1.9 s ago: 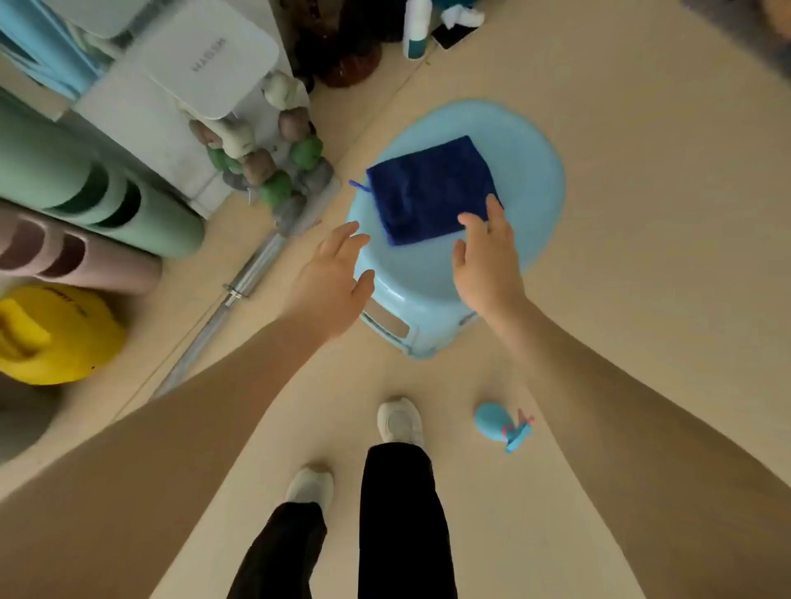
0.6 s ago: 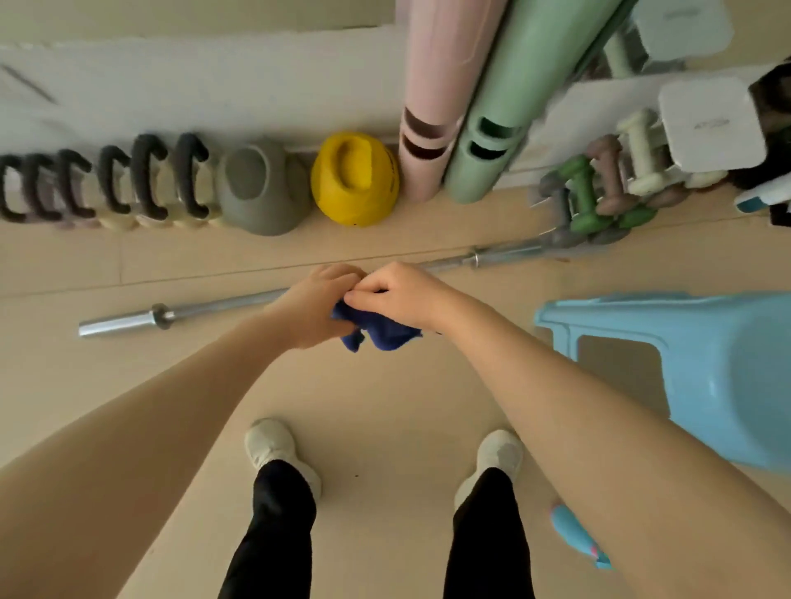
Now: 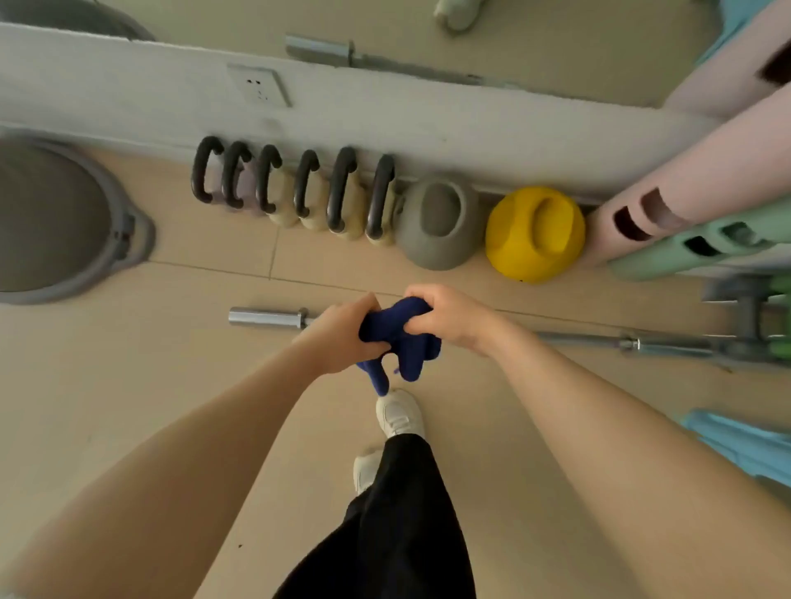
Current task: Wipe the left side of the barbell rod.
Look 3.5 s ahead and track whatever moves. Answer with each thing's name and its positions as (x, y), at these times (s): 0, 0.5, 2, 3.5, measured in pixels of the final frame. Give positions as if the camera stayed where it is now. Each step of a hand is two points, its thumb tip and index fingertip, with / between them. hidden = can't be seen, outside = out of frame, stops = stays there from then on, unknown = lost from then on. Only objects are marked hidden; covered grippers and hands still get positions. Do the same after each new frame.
dark blue towel: (399, 336) (227, 305) (251, 295) (259, 307)
left hand: (386, 341)/(379, 329) (204, 318)/(196, 316) (236, 317)/(239, 305) (234, 320)/(235, 301)
right hand: (409, 328)/(404, 322) (229, 275)/(240, 271) (248, 292)/(254, 303) (249, 305)/(256, 304)

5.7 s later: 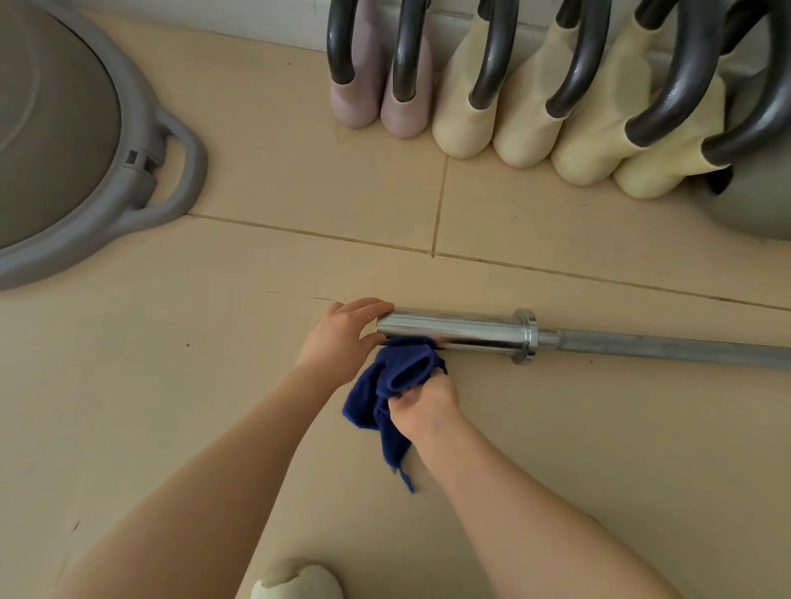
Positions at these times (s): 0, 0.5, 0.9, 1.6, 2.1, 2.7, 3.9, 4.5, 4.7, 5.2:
dark blue towel: (391, 393) (404, 383) (480, 313) (415, 328) (411, 314) (446, 333) (441, 313) (535, 350) (622, 354) (585, 340)
left hand: (379, 327)/(389, 300) (379, 319)/(388, 292) (383, 327)/(387, 291) (382, 339)/(385, 294) (386, 333)/(373, 269) (384, 329)/(393, 296) (381, 329)/(392, 300) (395, 328)/(402, 290) (485, 349)/(493, 299) (492, 346)/(502, 321)
right hand: (420, 370)/(402, 360) (444, 343)/(425, 340) (481, 292)/(485, 276) (417, 295)/(434, 301) (385, 310)/(403, 317) (433, 353)/(451, 328) (440, 338)/(432, 290) (589, 329)/(573, 322) (694, 342)/(690, 334) (541, 347)/(544, 314)

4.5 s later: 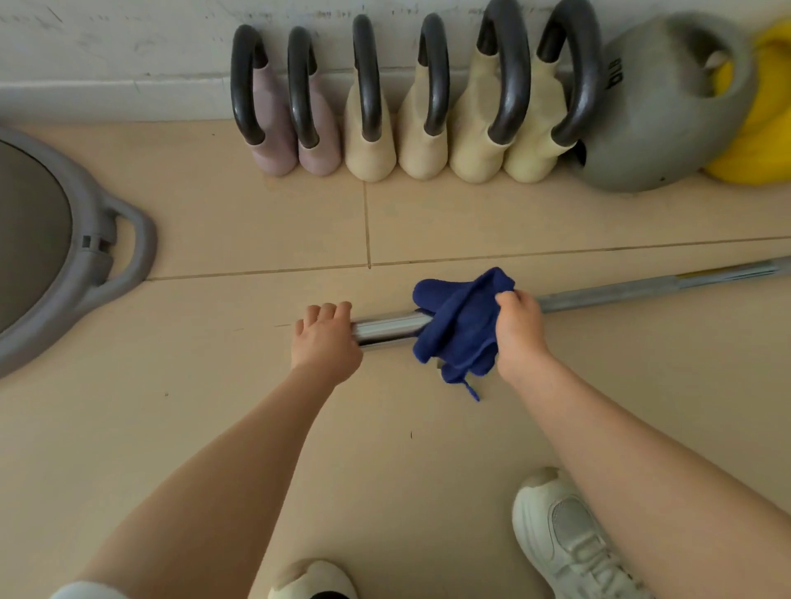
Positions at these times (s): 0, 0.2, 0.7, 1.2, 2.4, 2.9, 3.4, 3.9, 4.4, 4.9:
dark blue towel: (462, 324) (526, 309) (504, 307) (492, 303) (556, 285) (515, 307) (523, 299) (531, 306) (554, 299) (602, 303)
left hand: (346, 334)/(347, 302) (425, 334)/(423, 291) (433, 330)/(437, 308) (433, 324)/(440, 293) (424, 358)/(435, 322) (443, 333)/(436, 303) (456, 322)/(444, 308) (456, 326)/(445, 310) (456, 327)/(450, 323) (458, 321)/(452, 304)
right hand: (499, 296)/(485, 293) (575, 286)/(567, 280) (470, 321)/(469, 294) (501, 348)/(494, 313) (534, 295)/(521, 289) (549, 329)/(532, 316) (493, 319)/(474, 295) (490, 310)/(475, 315) (505, 301)/(501, 299) (582, 289)/(577, 286)

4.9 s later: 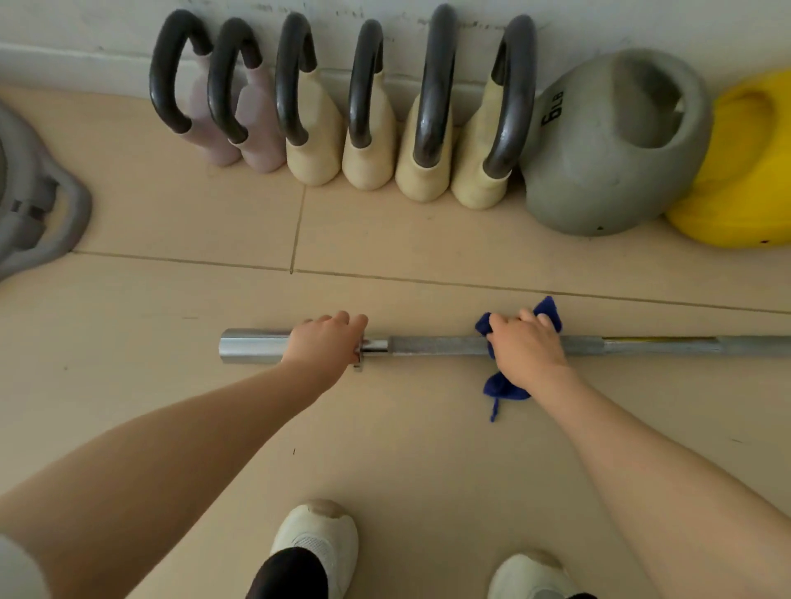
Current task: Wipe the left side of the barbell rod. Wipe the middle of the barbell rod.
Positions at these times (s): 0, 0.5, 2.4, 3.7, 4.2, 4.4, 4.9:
dark blue towel: (515, 350) (491, 347) (534, 366) (591, 331) (594, 335) (613, 339) (608, 342)
left hand: (355, 343)/(356, 324) (372, 362)/(361, 320) (404, 344)/(408, 320) (491, 328)/(489, 312) (488, 329)/(486, 317) stops
right hand: (497, 331)/(495, 326) (478, 350)/(474, 335) (573, 360)/(557, 350) (539, 331)/(531, 309) (553, 326)/(542, 313) (613, 316)/(611, 316) (602, 322)/(592, 318)

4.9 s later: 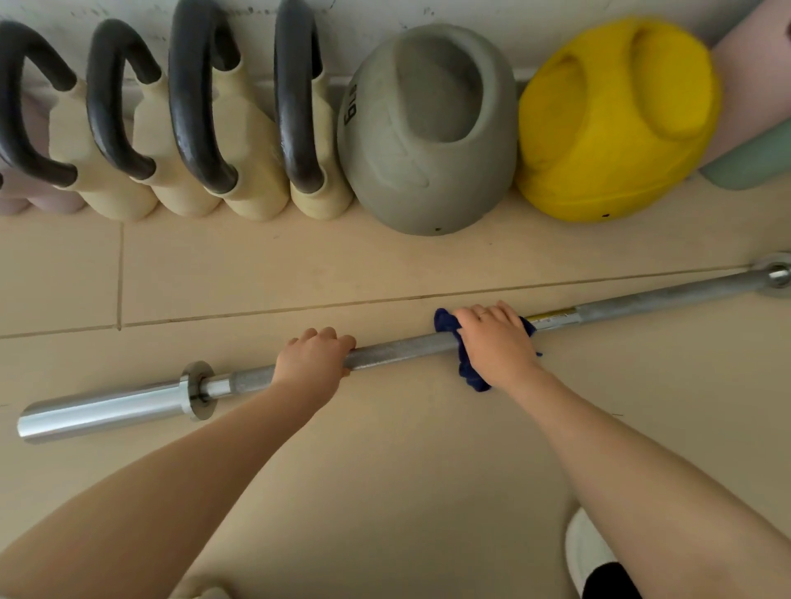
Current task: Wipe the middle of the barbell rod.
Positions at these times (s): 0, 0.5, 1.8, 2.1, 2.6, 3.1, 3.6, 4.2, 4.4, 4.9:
dark blue towel: (476, 343) (473, 344) (494, 342) (502, 328) (536, 331) (531, 327) (598, 306) (651, 300) (616, 306) (669, 304)
left hand: (348, 356)/(349, 341) (365, 350)/(364, 318) (432, 392)/(440, 362) (425, 369)/(432, 349) (422, 343)/(425, 320) (428, 342)/(429, 324) (483, 344)/(476, 299) (528, 342)/(538, 293) (533, 340)/(535, 292) (526, 314)/(531, 300)
right hand: (466, 324)/(460, 319) (432, 348)/(409, 323) (475, 331)/(474, 318) (499, 349)/(489, 323) (549, 315)/(537, 297) (531, 324)/(506, 301) (582, 329)/(571, 311) (642, 313)/(635, 303) (582, 315)/(565, 291) (708, 289)/(690, 267)

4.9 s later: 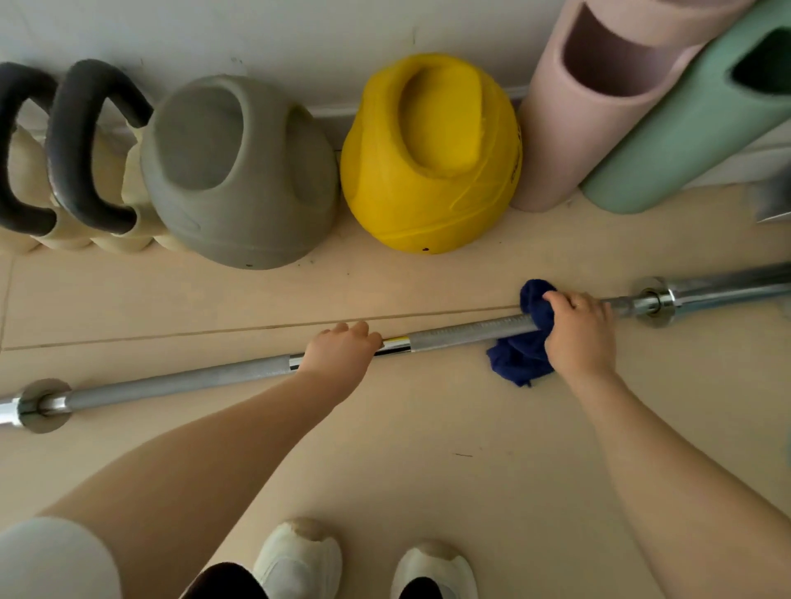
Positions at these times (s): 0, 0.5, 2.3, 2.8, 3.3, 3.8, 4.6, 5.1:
dark blue towel: (529, 338) (468, 365) (466, 373) (524, 362) (578, 352) (594, 348) (602, 320) (641, 289)
left hand: (358, 347)/(374, 332) (379, 363)/(376, 347) (423, 349)/(425, 338) (419, 339)/(427, 327) (409, 335)/(423, 327) (472, 335)/(477, 310) (482, 337)/(488, 319) (497, 342)/(493, 321)
right hand: (564, 324)/(553, 299) (417, 356)/(402, 326) (477, 373)/(493, 369) unknown

